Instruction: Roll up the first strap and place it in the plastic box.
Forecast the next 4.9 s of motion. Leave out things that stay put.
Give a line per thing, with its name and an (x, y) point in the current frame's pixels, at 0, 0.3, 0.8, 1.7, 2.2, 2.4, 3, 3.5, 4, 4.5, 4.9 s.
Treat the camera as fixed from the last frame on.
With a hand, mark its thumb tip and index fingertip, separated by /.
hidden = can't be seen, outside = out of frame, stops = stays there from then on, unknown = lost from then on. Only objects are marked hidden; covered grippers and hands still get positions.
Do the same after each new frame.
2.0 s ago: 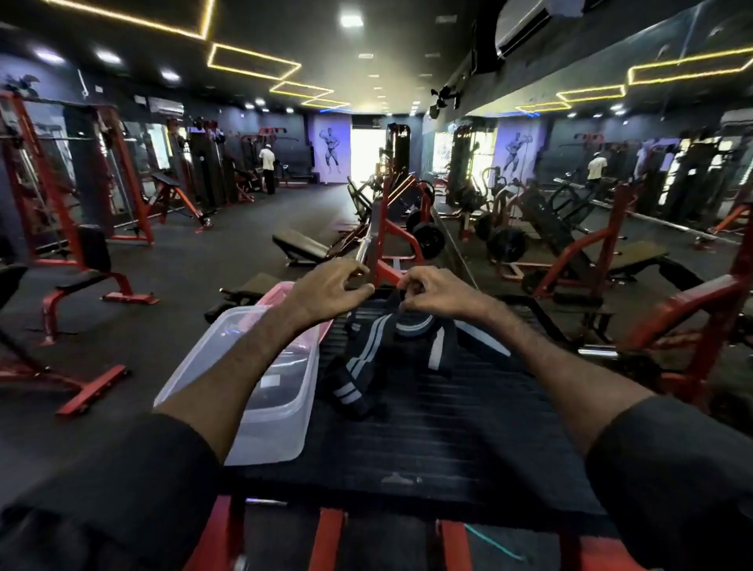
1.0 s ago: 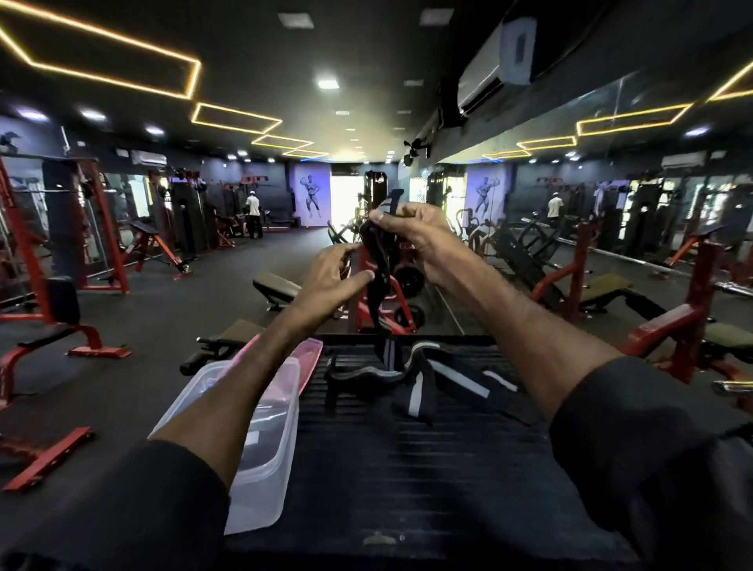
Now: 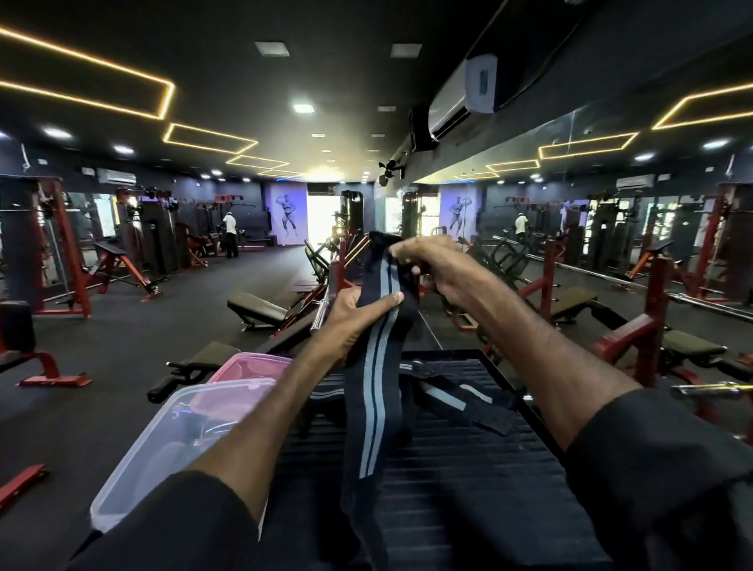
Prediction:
black wrist strap with two grey stripes: (379, 365) (384, 418) (398, 362) (403, 492) (403, 504) (404, 508) (405, 506) stops
left hand: (399, 299)/(400, 301) (398, 328)/(402, 328) (403, 271)/(406, 275) (395, 410)/(396, 405) (387, 402)/(382, 395) (390, 405)/(389, 397) (392, 421)/(387, 400) (390, 415)/(385, 399) (387, 435)/(381, 412) (393, 436)/(391, 421) (392, 457)/(389, 427)
right hand: (393, 252)/(392, 259) (408, 328)/(409, 329) (398, 261)/(398, 263) (393, 383)/(397, 376) (402, 408)/(405, 401) (408, 410)/(408, 404) (404, 397)/(399, 391) (399, 409)/(396, 404) (398, 424)/(392, 408) (405, 422)/(401, 420) (402, 435)/(396, 419)

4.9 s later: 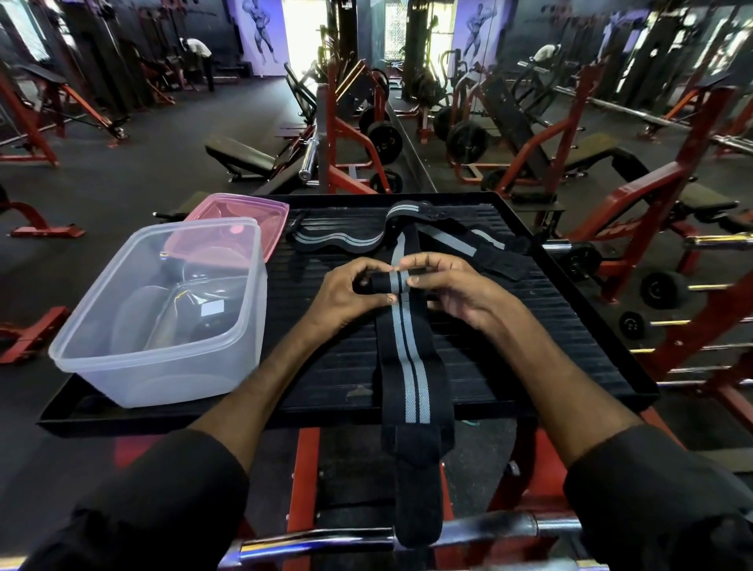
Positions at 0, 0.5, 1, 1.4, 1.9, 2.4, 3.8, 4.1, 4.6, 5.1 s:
black wrist strap with two grey stripes: (407, 341) (405, 333) (407, 326) (399, 312) (405, 308) (402, 297) (399, 294) (399, 294) (393, 289) (400, 284)
left hand: (393, 301)/(391, 271) (395, 297)/(393, 274) (393, 312)/(390, 282) (388, 300)/(388, 269) (397, 294)/(393, 278) (399, 302)/(386, 267) (397, 305)/(389, 269) (396, 319)/(388, 281) (392, 312)/(387, 266) (398, 304)/(389, 278)
right hand: (405, 279)/(399, 263) (409, 276)/(405, 276) (410, 300)/(404, 280) (406, 269)/(401, 280) (408, 278)/(402, 266) (408, 263)/(395, 276) (409, 279)/(406, 271) (412, 311)/(405, 276) (409, 274)/(399, 282) (413, 311)/(403, 270)

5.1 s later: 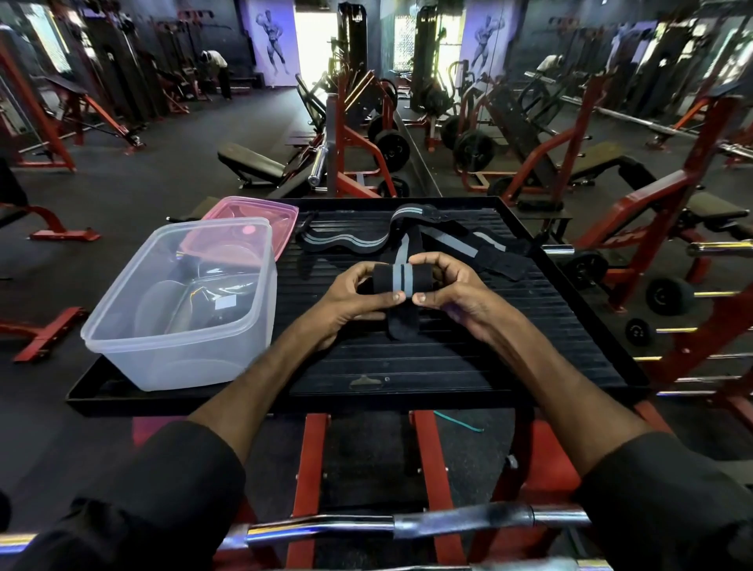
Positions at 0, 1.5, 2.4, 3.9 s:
black wrist strap with two grey stripes: (402, 281) (453, 281) (456, 297) (456, 297)
black wrist strap with two grey stripes: (360, 244) (360, 244) (357, 241) (346, 324)
left hand: (400, 298)/(392, 275) (432, 283)/(431, 252) (333, 248)/(329, 236) (333, 290)/(342, 273)
right hand: (414, 306)/(405, 267) (443, 312)/(454, 279) (388, 229)/(381, 202) (375, 330)/(365, 325)

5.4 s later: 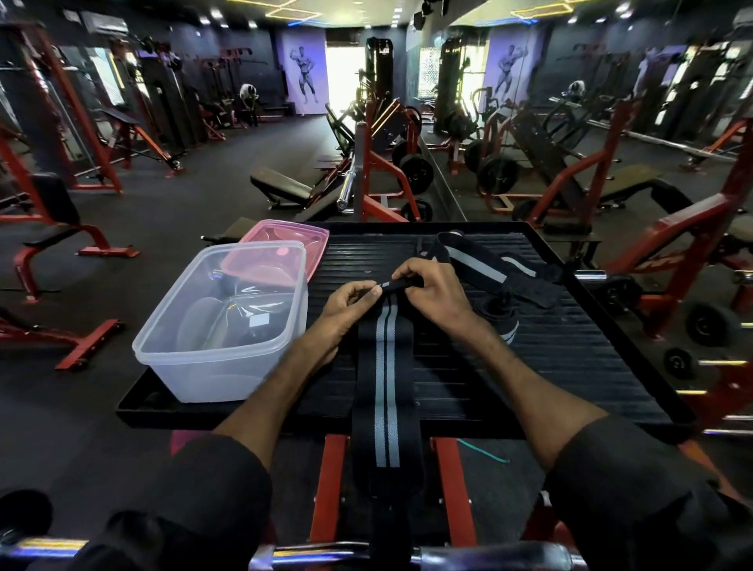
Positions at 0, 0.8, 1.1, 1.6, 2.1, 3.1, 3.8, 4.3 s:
black wrist strap with two grey stripes: (386, 383) (387, 377) (388, 378) (389, 384) (389, 378) (392, 369) (394, 363) (389, 357)
left hand: (378, 295)/(376, 290) (377, 297)/(366, 280) (381, 308)/(374, 288) (383, 307)/(386, 307) (383, 310)/(379, 291) (377, 312)/(377, 299) (383, 326)/(378, 307) (380, 330)/(380, 309)
right hand: (412, 293)/(393, 280) (386, 283)/(382, 275) (390, 295)/(387, 283) (394, 312)/(392, 296) (397, 288)/(386, 292) (396, 307)/(389, 294) (395, 309)/(385, 296) (391, 315)/(387, 308)

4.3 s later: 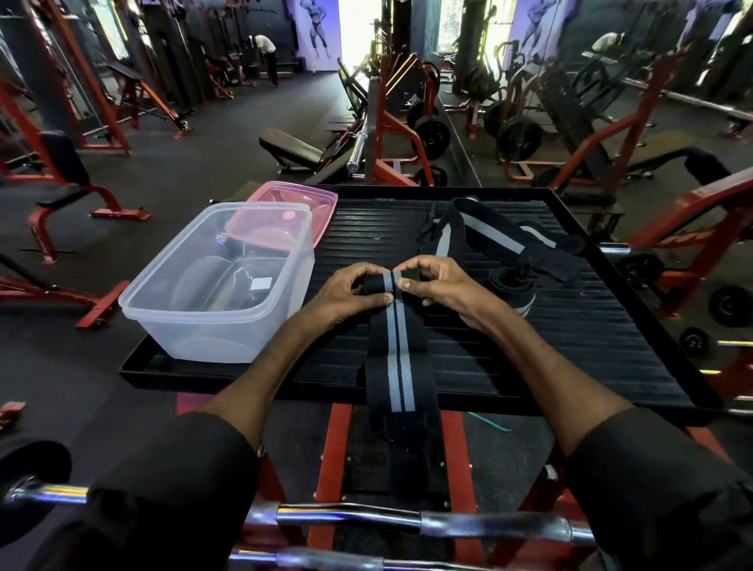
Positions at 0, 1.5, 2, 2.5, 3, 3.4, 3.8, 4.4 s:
black wrist strap with two grey stripes: (397, 327) (396, 316) (399, 312) (393, 305) (397, 305) (392, 301) (396, 294) (397, 294)
left hand: (387, 299)/(388, 277) (387, 307)/(387, 286) (393, 307)/(388, 278) (388, 306)/(387, 278) (389, 318)/(389, 284) (387, 309)/(386, 272) (384, 303)/(385, 278) (389, 313)/(388, 275)
right hand: (399, 284)/(396, 276) (400, 306)/(399, 277) (405, 279)/(399, 269) (398, 289)/(397, 278) (405, 306)/(396, 277) (397, 283)/(395, 285) (403, 298)/(399, 276) (402, 278)/(396, 270)

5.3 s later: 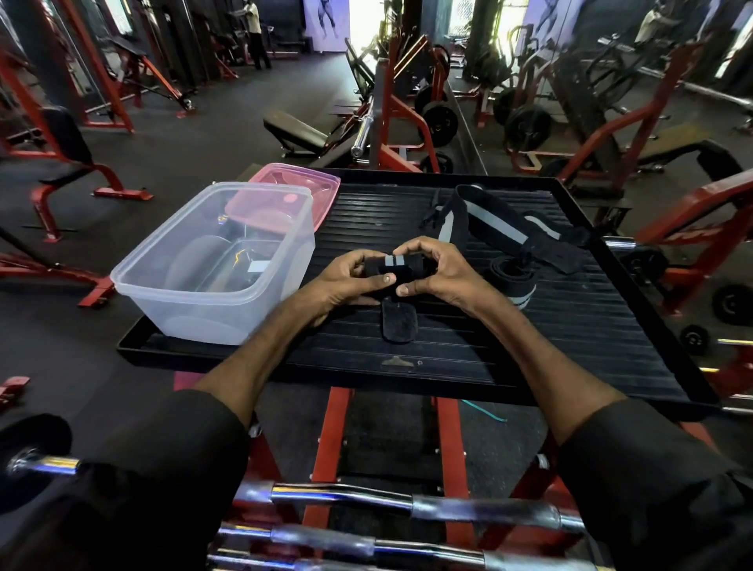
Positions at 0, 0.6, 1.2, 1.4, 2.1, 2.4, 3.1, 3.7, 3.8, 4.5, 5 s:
black wrist strap with two grey stripes: (513, 280) (513, 280) (513, 280) (513, 280) (513, 280) (513, 280) (513, 280) (511, 286) (509, 284) (366, 189) (214, 260)
black wrist strap with two grey stripes: (395, 272) (394, 266) (394, 265) (395, 263) (400, 264) (397, 249) (402, 238) (438, 273) (446, 275) (298, 181) (160, 258)
left hand: (390, 280)/(388, 264) (392, 289)/(386, 253) (390, 277)/(392, 262) (391, 287)/(387, 255) (396, 288)/(388, 250) (397, 267)/(395, 253) (415, 247)/(402, 235) (455, 296)/(431, 261) (463, 301)/(438, 265) (306, 200)/(290, 160) (162, 288)/(159, 261)
right hand: (397, 296)/(396, 258) (403, 253)/(392, 266) (404, 277)/(400, 248) (406, 288)/(398, 245) (406, 295)/(399, 256) (396, 289)/(403, 243) (399, 280)/(418, 228) (489, 300)/(527, 254) (484, 304)/(522, 263) (333, 214)/(357, 157) (237, 282)/(221, 242)

